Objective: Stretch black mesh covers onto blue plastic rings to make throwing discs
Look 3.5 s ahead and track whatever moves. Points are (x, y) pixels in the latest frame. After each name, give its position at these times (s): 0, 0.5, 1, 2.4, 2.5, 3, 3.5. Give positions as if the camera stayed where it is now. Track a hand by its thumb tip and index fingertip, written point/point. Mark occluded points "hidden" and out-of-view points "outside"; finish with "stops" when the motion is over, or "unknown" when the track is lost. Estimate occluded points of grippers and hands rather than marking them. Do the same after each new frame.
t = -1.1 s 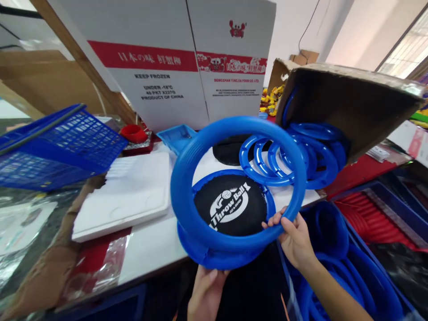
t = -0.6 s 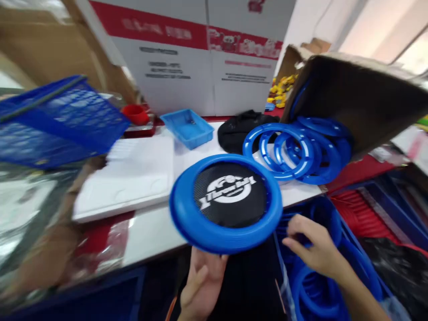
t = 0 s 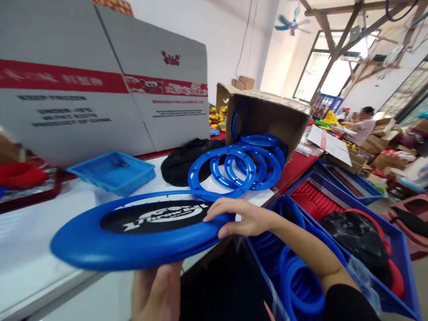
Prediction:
smooth blue plastic ring: (144, 232) (127, 274) outside (141, 313) (145, 312) outside (177, 272)
blue ring with black Throw Ball mesh: (152, 226) (139, 300) outside outside outside outside (176, 270)
left hand: (173, 251)/(163, 225) (157, 312)/(147, 262) outside outside/(166, 293) outside/(166, 294) outside/(166, 307) outside
right hand: (215, 242)/(200, 222) (204, 265)/(190, 244) outside outside/(183, 316) outside/(186, 313) outside outside

